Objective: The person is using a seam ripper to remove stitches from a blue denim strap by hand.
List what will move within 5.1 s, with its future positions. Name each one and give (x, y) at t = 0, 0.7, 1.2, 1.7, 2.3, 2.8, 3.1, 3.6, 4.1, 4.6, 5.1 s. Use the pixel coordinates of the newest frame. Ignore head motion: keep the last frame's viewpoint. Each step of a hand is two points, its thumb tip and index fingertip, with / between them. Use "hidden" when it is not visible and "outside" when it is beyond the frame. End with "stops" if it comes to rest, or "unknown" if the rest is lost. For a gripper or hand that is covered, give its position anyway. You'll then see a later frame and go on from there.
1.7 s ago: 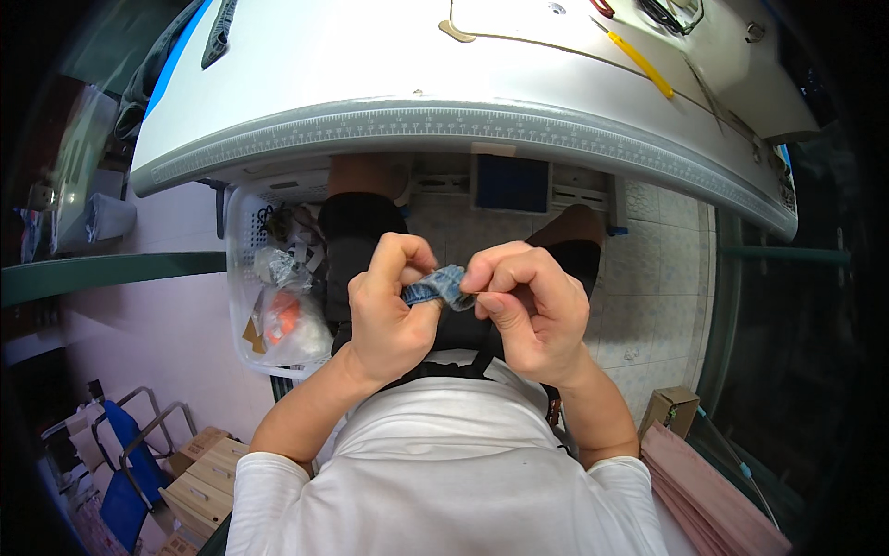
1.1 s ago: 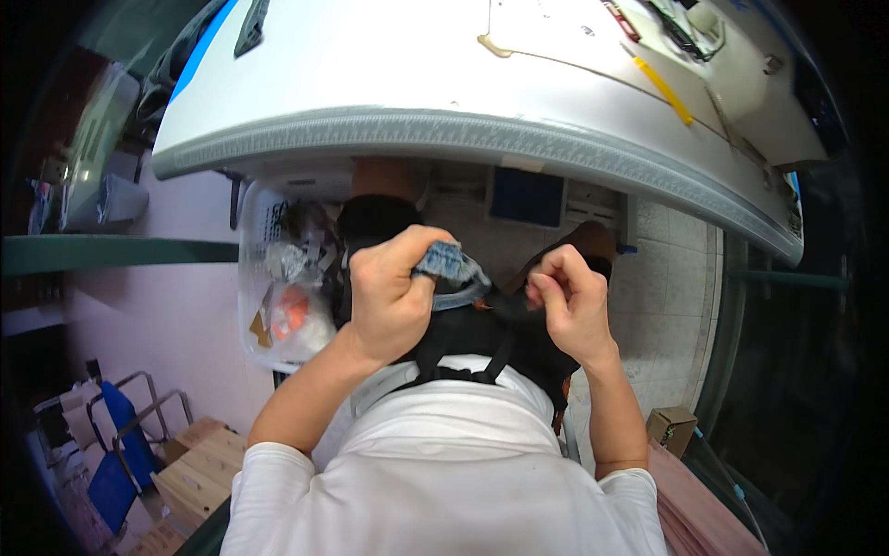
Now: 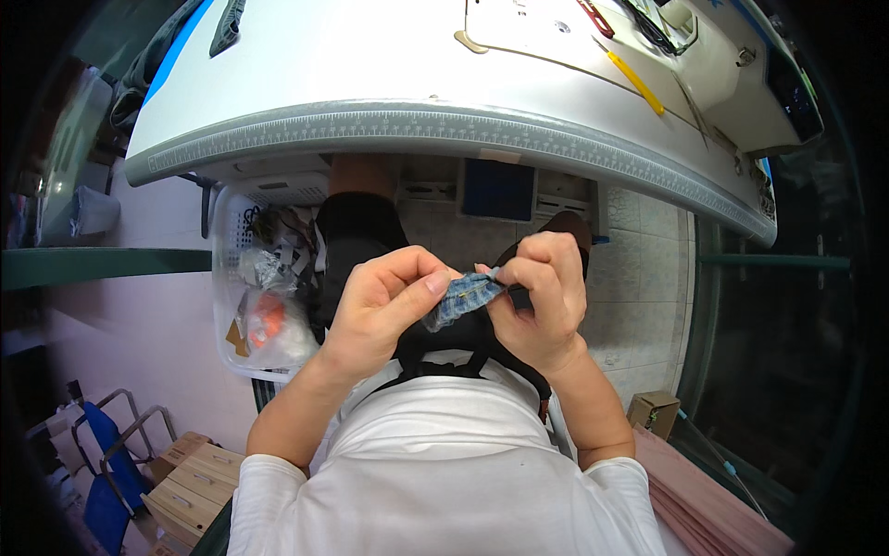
blue denim strap loop: (467, 293) (466, 286) (489, 265) (495, 271) (468, 299) (467, 286) (476, 289) (492, 294) (487, 291) (488, 288) (483, 285)
left hand: (443, 271)/(453, 286) (444, 316)/(445, 304) (449, 320)/(447, 312) (451, 303)/(449, 297) (468, 307)/(469, 291) (482, 306)/(479, 299) (485, 301)/(481, 303) (468, 293)/(469, 288) (478, 281)/(477, 309) (477, 273)/(476, 302) (471, 271)/(472, 296)
right hand: (486, 267)/(508, 269) (497, 266)/(495, 257) (531, 222)/(524, 202) (540, 226)/(535, 211) (499, 297)/(501, 281) (491, 299)/(500, 283) (537, 256)/(549, 249) (517, 274)/(507, 282) (491, 304)/(509, 294) (532, 276)/(542, 278) (533, 276)/(543, 279)

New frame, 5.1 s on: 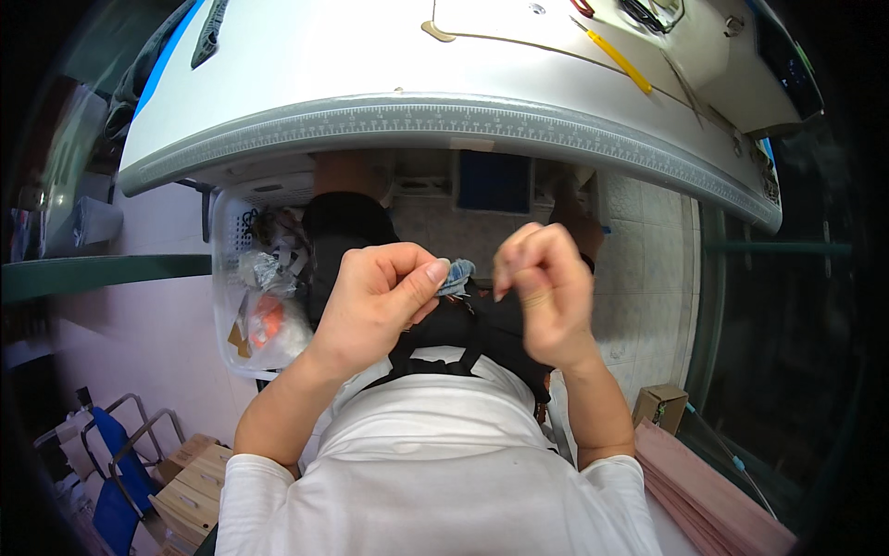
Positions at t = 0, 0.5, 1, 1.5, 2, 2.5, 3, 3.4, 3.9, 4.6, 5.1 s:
blue denim strap loop: (456, 278) (454, 270) (457, 278) (453, 295) (330, 163) (367, 62) (380, 108) (382, 118) stops
yellow seam ripper: (615, 57) (615, 57) (615, 57) (615, 57) (615, 57) (599, 59) (489, 220) (444, 225) (435, 226) (423, 225) (425, 220)
left hand: (442, 264)/(445, 290) (451, 267)/(449, 290) (453, 267)/(453, 290) (459, 260)/(453, 292) (275, 39)/(298, 78) (371, 116)/(389, 102) (389, 169)/(425, 172) (385, 189)/(419, 189) (400, 190)/(430, 195) (403, 198)/(421, 208) (389, 183)/(411, 193)
right hand: (508, 267)/(520, 269) (460, 278)/(481, 284) (469, 281)/(480, 282) (480, 263)/(493, 265) (523, 220)/(516, 197) (603, 63)/(602, 48) (486, 224)/(457, 233) (452, 224)/(430, 252) (441, 232)/(428, 254) (422, 229)/(423, 239) (423, 229)/(422, 243)

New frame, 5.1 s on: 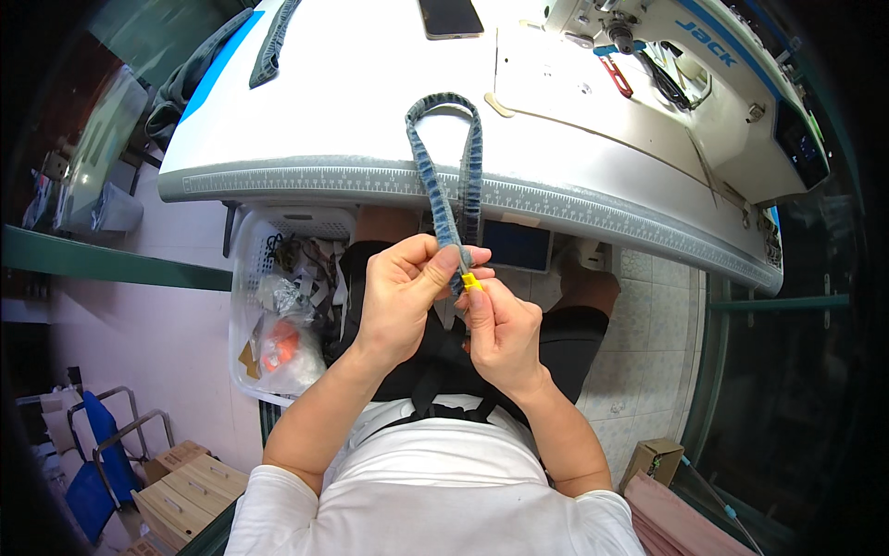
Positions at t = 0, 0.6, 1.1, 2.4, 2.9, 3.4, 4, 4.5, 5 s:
blue denim strap loop: (447, 188) (449, 191) (448, 195) (456, 212) (444, 216) (372, 274) (406, 108) (467, 137) (461, 150)
yellow seam ripper: (471, 284) (472, 294) (469, 284) (468, 287) (507, 248) (534, 289) outside (531, 192) (494, 265)
left hand: (447, 249)/(464, 259) (449, 255)/(470, 270) (444, 250)/(467, 260) (446, 248)/(460, 258) (426, 244)/(440, 246) (221, 147)/(262, 189) (328, 185)/(341, 197) (456, 211)/(448, 205) (454, 223)/(457, 216)
right hand: (470, 292)/(466, 304) (465, 303)/(468, 304) (466, 294)/(468, 300) (465, 295)/(466, 303) (463, 248)/(487, 229) (509, 316)/(495, 328) outside/(453, 15) (537, 198)/(498, 213) (499, 276)/(479, 295)

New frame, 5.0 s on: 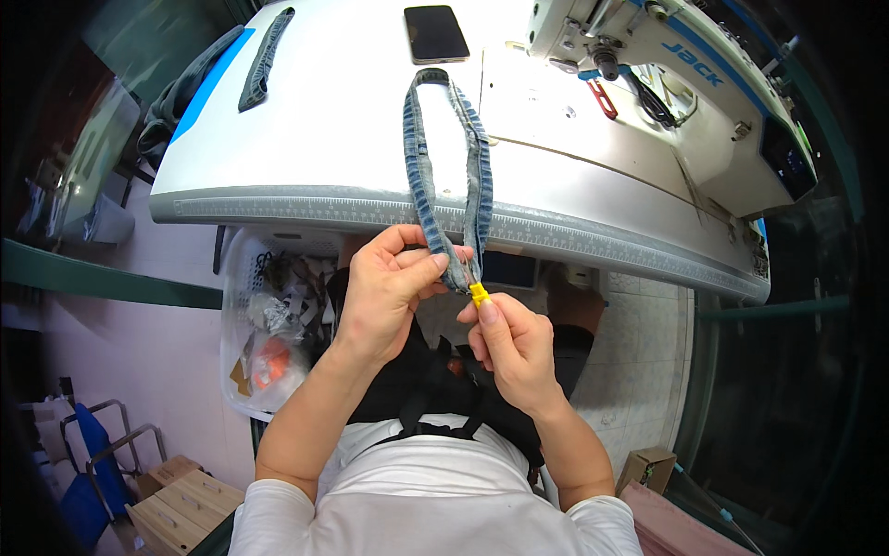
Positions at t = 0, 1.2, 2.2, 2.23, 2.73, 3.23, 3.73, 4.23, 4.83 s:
yellow seam ripper: (479, 295) (463, 296) (459, 287) (460, 287) (457, 292) stops
left hand: (441, 253)/(443, 245) (449, 261)/(463, 267) (436, 247)/(445, 262) (435, 247)/(445, 260) (444, 261)/(453, 266) (436, 250)/(449, 253) (441, 261)/(450, 267) (423, 254)/(446, 261) (433, 255)/(454, 261)
right hand: (484, 305)/(465, 322) (461, 308)/(461, 320) (461, 293)/(456, 311) (461, 294)/(457, 311) (455, 299)/(453, 311) (457, 293)/(453, 312) (449, 299)/(447, 314) (459, 305)/(453, 330) (457, 303)/(454, 326)

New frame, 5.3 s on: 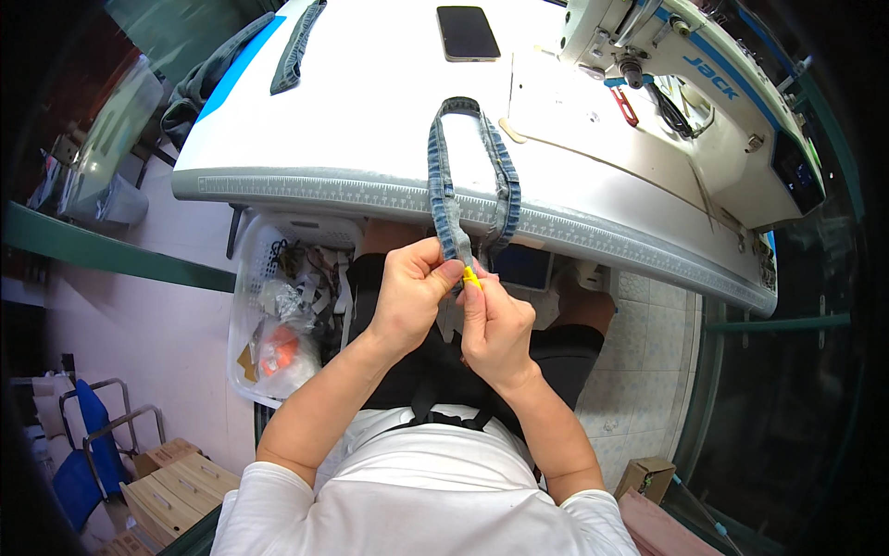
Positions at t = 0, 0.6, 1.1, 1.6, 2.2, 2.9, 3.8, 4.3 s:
blue denim strap loop: (472, 188) (473, 188) (467, 194) (468, 196) (473, 240) (458, 276) (469, 291) (463, 305)
yellow seam ripper: (471, 278) (470, 283) (469, 277) (463, 260) (475, 282) (471, 307) (480, 318) (478, 322)
left hand: (463, 261)/(471, 264) (454, 242)/(469, 253) (452, 249)/(465, 255) (451, 257)/(461, 265) (465, 244)/(476, 265) (452, 265)/(477, 281) (468, 286)/(487, 301) (454, 292)/(475, 299)
right hand: (466, 285)/(467, 298) (468, 289)/(466, 307) (472, 283)/(468, 303) (469, 267)/(462, 292) (472, 292)/(468, 304) (468, 315)/(467, 329) (478, 323)/(472, 338) (480, 329)/(474, 353)

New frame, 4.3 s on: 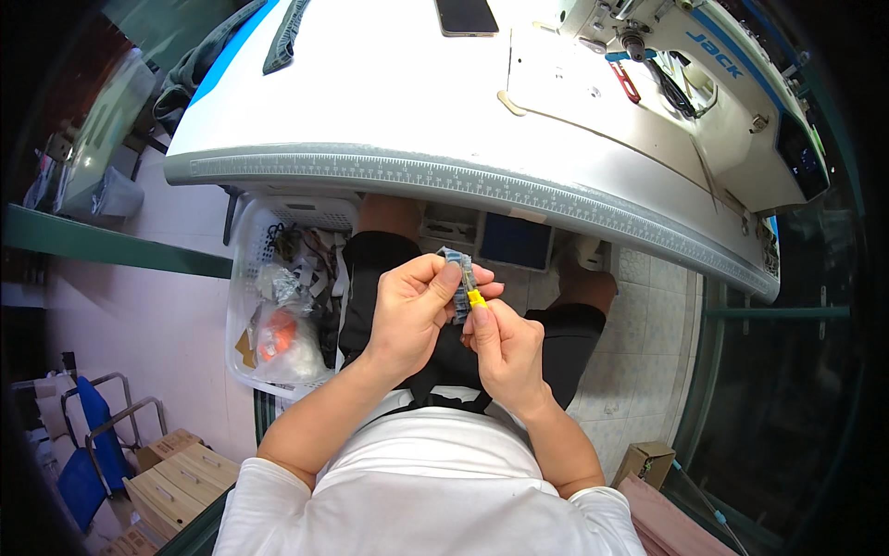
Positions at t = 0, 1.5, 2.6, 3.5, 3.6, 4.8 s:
blue denim strap loop: (460, 281) (462, 290) (440, 281) (474, 278) (478, 275) (463, 292)
yellow seam ripper: (476, 299) (479, 309) (490, 310) (488, 306) (490, 309) (475, 320)
left hand: (451, 267)/(473, 275) (456, 277)/(473, 281) (438, 272)/(455, 267) (471, 273)/(486, 281) (480, 276)/(490, 285) (470, 291)/(474, 302)
right hand: (478, 306)/(473, 331) (478, 315)/(472, 336) (492, 320)/(478, 347) (485, 315)/(480, 332) (486, 315)/(482, 328) (476, 330)/(471, 351)

